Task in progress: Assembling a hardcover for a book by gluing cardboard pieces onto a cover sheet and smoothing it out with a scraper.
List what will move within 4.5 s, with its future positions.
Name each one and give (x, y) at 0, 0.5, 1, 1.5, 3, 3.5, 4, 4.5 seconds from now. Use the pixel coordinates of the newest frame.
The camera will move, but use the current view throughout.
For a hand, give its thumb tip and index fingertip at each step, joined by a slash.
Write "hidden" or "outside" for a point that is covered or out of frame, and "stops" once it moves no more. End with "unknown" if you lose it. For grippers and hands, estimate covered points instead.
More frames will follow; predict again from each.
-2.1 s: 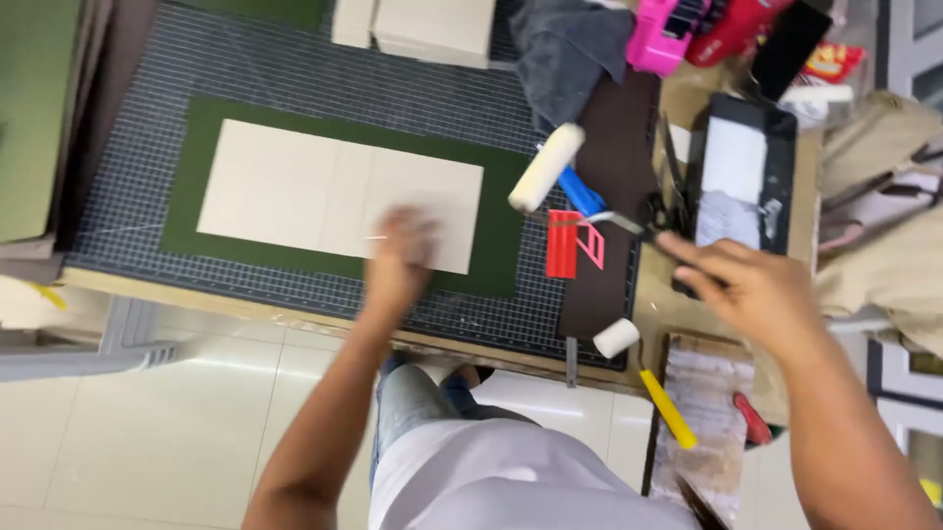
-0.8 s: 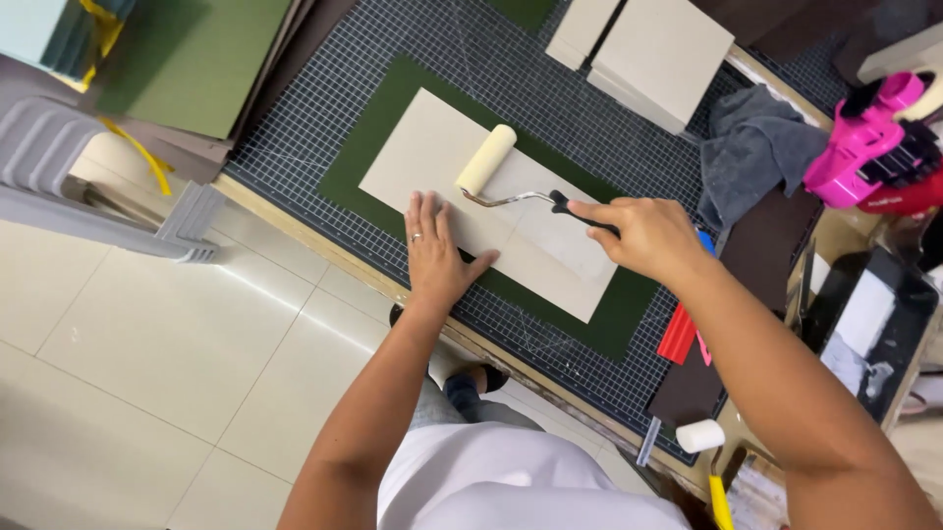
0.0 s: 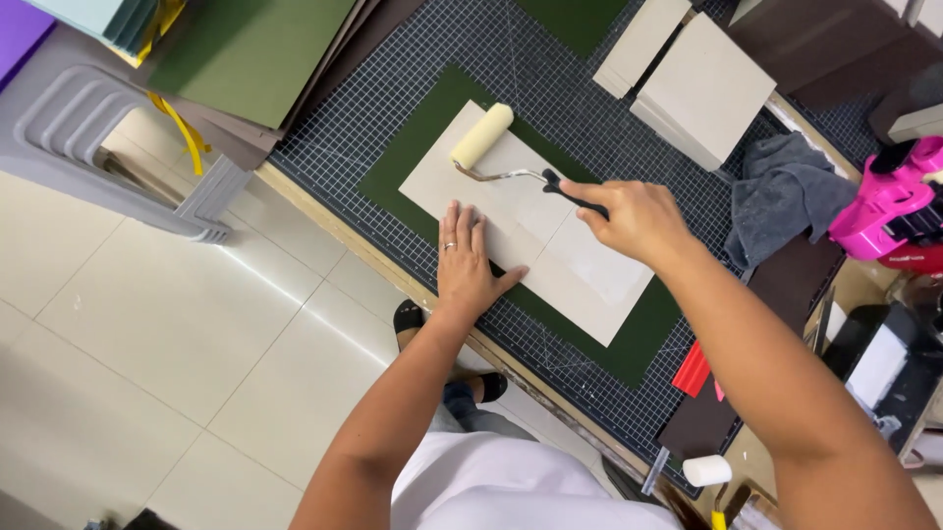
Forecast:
paint roller with cream sleeve and black handle: (525, 172) (503, 156) (513, 166) (592, 233) (669, 238) (672, 240) (628, 259) (627, 257)
left hand: (525, 273)/(484, 220) (526, 273)/(484, 220) (527, 272)/(484, 218) (528, 272)/(485, 219) (618, 328)/(618, 304) (621, 321)/(623, 306) (536, 278)/(524, 275) (539, 287)/(522, 276)
right hand: (582, 208)/(567, 188) (561, 194)/(541, 171) (572, 202)/(550, 179) (657, 279)/(634, 248) (721, 300)/(716, 274) (726, 299)/(721, 274) (685, 299)/(669, 278) (687, 299)/(666, 273)

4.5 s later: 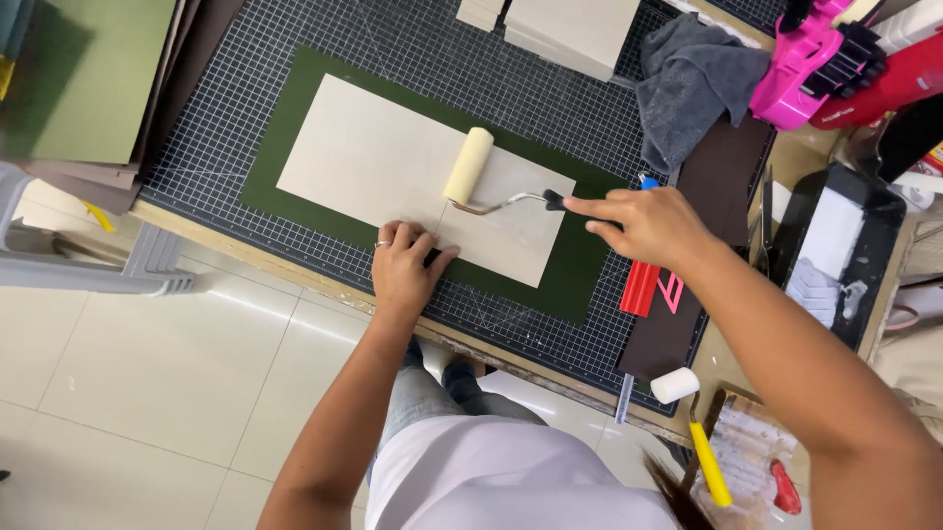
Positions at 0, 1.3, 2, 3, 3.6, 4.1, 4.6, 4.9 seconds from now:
paint roller with cream sleeve and black handle: (525, 196) (621, 241) (539, 248) stops
square cardboard cover panel: (357, 152) (357, 152) (357, 152) (357, 152) (357, 152) (357, 152) (322, 112) (333, 110)
narrow cardboard spine strip: (433, 181) (433, 181) (433, 181) (415, 172) (431, 183) stops
left hand: (453, 251)/(433, 244) (456, 246)/(432, 247) (443, 246)/(431, 247) (398, 230)/(400, 217) (413, 241)/(396, 200) (416, 238)/(406, 201) (314, 156)/(299, 124) (293, 145)/(233, 92)
right hand: (595, 223)/(567, 202) (695, 274)/(668, 250) (610, 279)/(584, 260) (606, 278)/(576, 251) (608, 282)/(578, 256) (605, 281)/(577, 255) (607, 284)/(578, 263) (607, 286)/(579, 264)

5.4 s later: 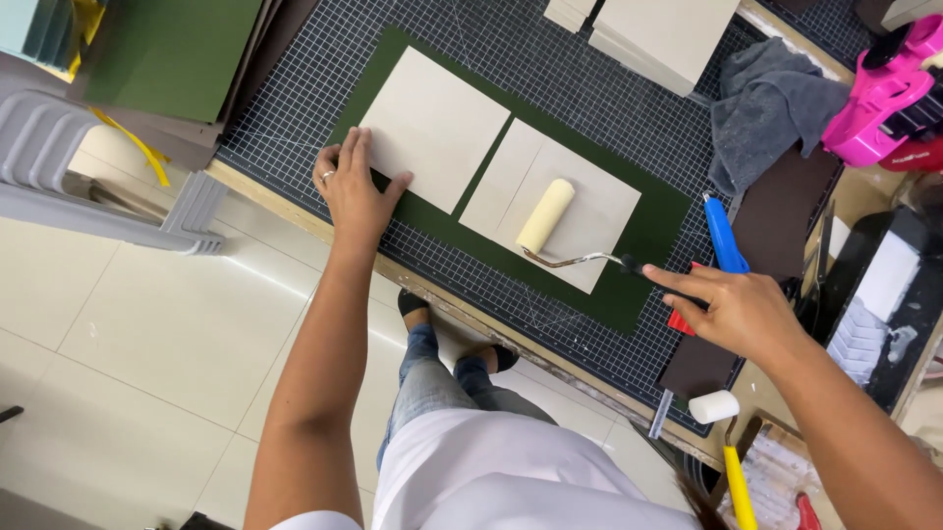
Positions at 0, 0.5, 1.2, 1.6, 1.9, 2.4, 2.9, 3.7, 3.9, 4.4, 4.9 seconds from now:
paint roller with cream sleeve and black handle: (598, 255) (573, 241) (446, 163) (420, 144) (432, 153) (548, 232) (633, 287) (685, 310) (615, 265) (550, 309) (543, 313)
left hand: (407, 177)/(363, 132) (412, 189)/(373, 144) (365, 172)/(322, 116) (359, 170)/(307, 112) (361, 171)/(312, 110) (362, 169)/(328, 112) (363, 169)/(333, 112) (358, 170)/(335, 114) (360, 165)/(335, 104) (363, 164)/(352, 106) (362, 165)/(353, 108)
right hand: (674, 299)/(648, 275) (641, 277)/(629, 264) (511, 198)/(487, 175) (486, 186)/(464, 157) (492, 192)/(471, 163) (617, 275)/(590, 244) (712, 332)/(676, 299) (723, 401)/(723, 349) (617, 349)/(627, 315) (521, 385)/(541, 356) (512, 387)/(532, 358)

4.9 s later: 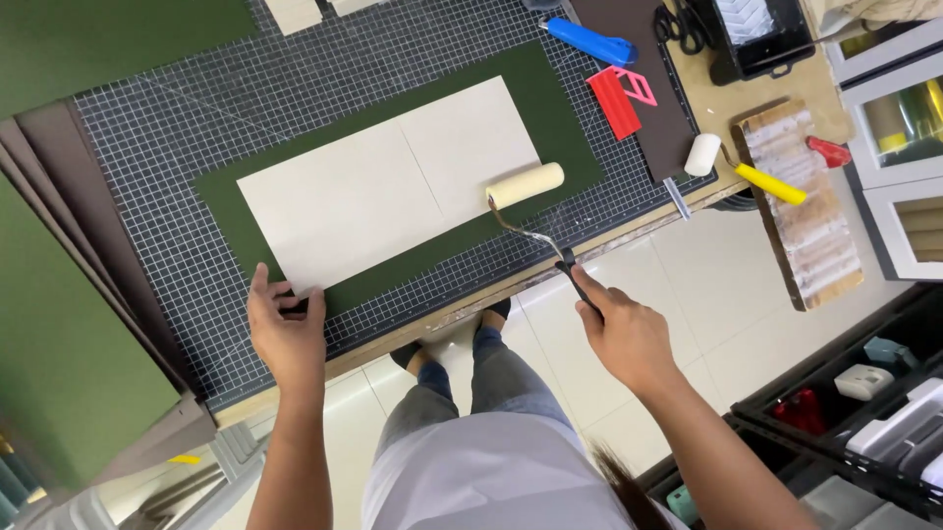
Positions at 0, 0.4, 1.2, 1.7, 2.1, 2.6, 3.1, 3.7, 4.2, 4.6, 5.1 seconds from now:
paint roller with cream sleeve and black handle: (545, 238) (541, 226) (528, 194) (659, 186) (603, 219) (518, 153) (547, 239) (512, 251) (515, 260) (440, 250) (445, 262)
square cardboard cover panel: (471, 147) (471, 147) (443, 111) (447, 116) (478, 145) (489, 151) stops
left hand: (314, 295)/(259, 269) (311, 296)/(255, 271) (298, 283)/(250, 261) (401, 72)/(378, 58) (443, 97)/(432, 99) (427, 107)/(438, 106) (394, 112)/(425, 81) (396, 121)/(417, 72) (347, 120)/(364, 66) (324, 128)/(336, 70) (324, 127)/(337, 71)
right hand: (584, 306)/(573, 273) (578, 292)/(570, 260) (574, 254)/(564, 220) (685, 299)/(701, 251) (646, 306)/(648, 263) (552, 212)/(544, 182) (605, 312)/(595, 270) (562, 316)/(549, 278) (578, 338)/(564, 291) (494, 313)/(476, 275) (497, 328)/(484, 287)

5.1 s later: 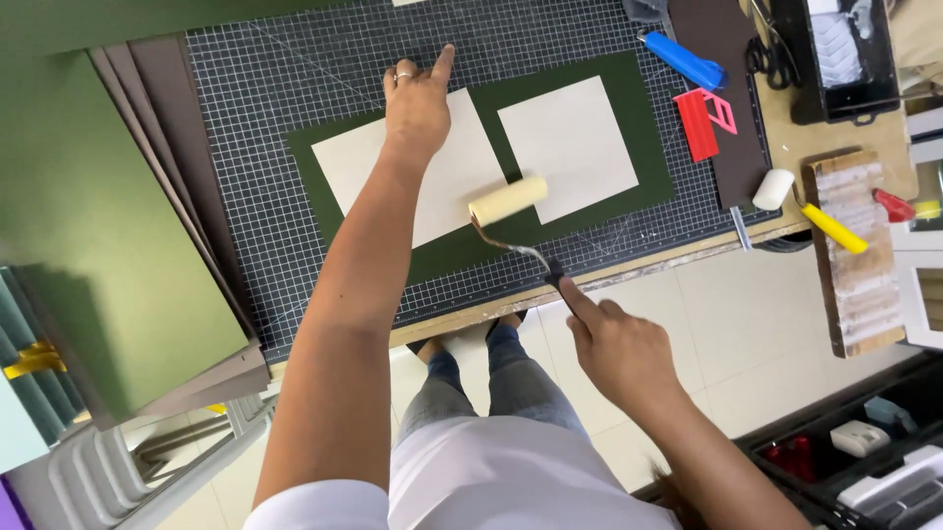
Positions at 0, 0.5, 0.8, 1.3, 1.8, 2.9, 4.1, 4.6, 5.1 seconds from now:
paint roller with cream sleeve and black handle: (532, 250) (532, 249) (528, 240) (569, 226) (513, 269) (508, 180) (437, 218) (449, 211) (434, 220)
left hand: (421, 100)/(445, 46) (420, 96)/(447, 46) (420, 97)/(445, 42) (424, 112)/(452, 51) (345, 150)/(359, 98) (349, 243)/(315, 202) (319, 248)/(272, 202) stops
right hand: (575, 322)/(568, 281) (579, 317)/(569, 274) (574, 309)/(564, 267) (616, 316)/(613, 269) (580, 332)/(560, 294) (588, 140)/(547, 149) (511, 181)/(476, 186) (524, 175)/(487, 180) (511, 188)/(473, 191)

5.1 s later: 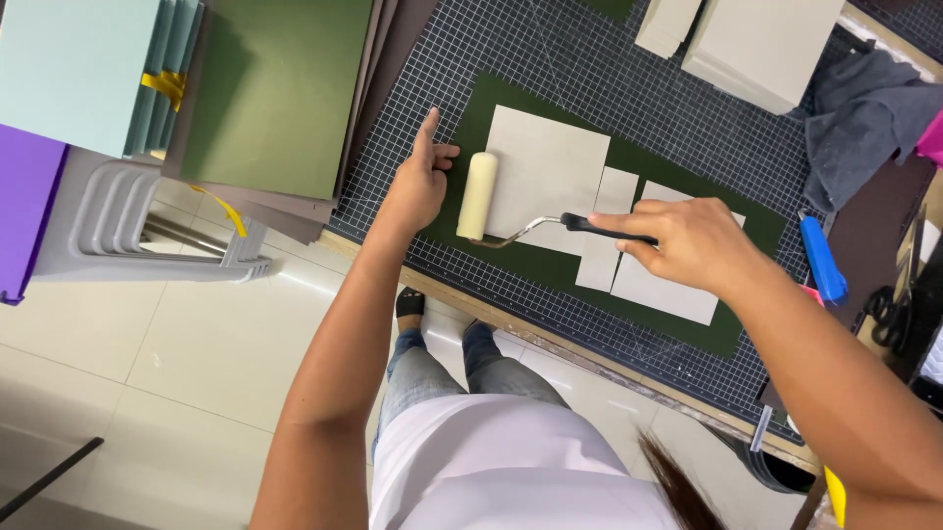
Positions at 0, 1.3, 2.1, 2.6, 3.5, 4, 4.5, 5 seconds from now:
paint roller with cream sleeve and black handle: (542, 219) (580, 231) (659, 257) (529, 240) (564, 207) (547, 298) (902, 373) outside
left hand: (431, 176)/(432, 112) (431, 175)/(431, 115) (435, 185)/(457, 148) (437, 219)/(458, 199) (434, 224)/(457, 199) (435, 222)/(458, 198) (436, 221)/(472, 203) (451, 215)/(468, 190)
right hand: (624, 242)/(592, 222) (663, 251)/(630, 231) (754, 312)/(725, 275) (545, 321)/(546, 282) (560, 278)/(571, 247) (540, 384)/(552, 346) (870, 465)/(907, 445) (924, 435)/outside

